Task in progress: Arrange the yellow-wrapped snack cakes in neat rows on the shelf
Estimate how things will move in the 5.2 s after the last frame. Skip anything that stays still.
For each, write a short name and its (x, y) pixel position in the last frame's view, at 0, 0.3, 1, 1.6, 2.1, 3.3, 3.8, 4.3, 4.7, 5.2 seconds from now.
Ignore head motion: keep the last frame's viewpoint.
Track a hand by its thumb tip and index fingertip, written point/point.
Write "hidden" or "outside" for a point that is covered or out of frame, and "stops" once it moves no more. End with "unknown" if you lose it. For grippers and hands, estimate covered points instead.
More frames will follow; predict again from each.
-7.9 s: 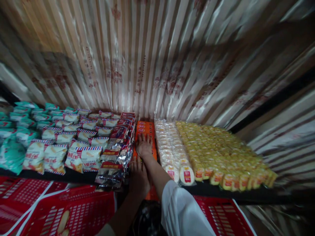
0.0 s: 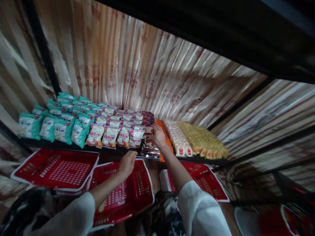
left hand: (135, 156)/(138, 155) (143, 155)/(146, 148) (157, 144)/(153, 137) (161, 146)/(158, 138) (166, 148)/(159, 136) (163, 149)/(161, 136) stops
right hand: (153, 132)/(151, 126) (151, 126)/(148, 124) (145, 122)/(144, 120) (147, 123)/(146, 121) (148, 123)/(147, 121) (146, 121)/(147, 118) (147, 120)/(148, 118) (148, 120)/(148, 118) stops

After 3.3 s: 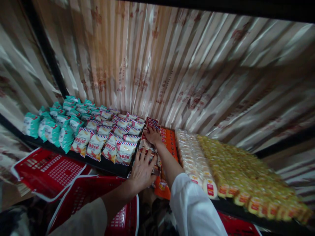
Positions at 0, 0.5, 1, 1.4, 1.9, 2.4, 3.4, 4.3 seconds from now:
left hand: (157, 176)/(157, 155) (156, 176)/(154, 154) (156, 177)/(155, 156) (156, 176)/(156, 157) (155, 176)/(156, 157) (155, 178)/(156, 156) (154, 161)/(153, 149) (152, 155)/(150, 145)
right hand: (144, 131)/(148, 127) (144, 130)/(148, 127) (146, 129)/(149, 126) (147, 128)/(150, 126) (149, 127)/(150, 125) (158, 133)/(157, 131) (154, 145)/(159, 139) (158, 143)/(155, 140)

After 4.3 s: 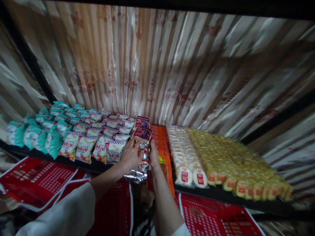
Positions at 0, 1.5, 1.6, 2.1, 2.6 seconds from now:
left hand: (142, 151)/(140, 142) (144, 134)/(140, 130) (144, 132)/(139, 128) (142, 131)/(138, 128) (143, 129)/(139, 128)

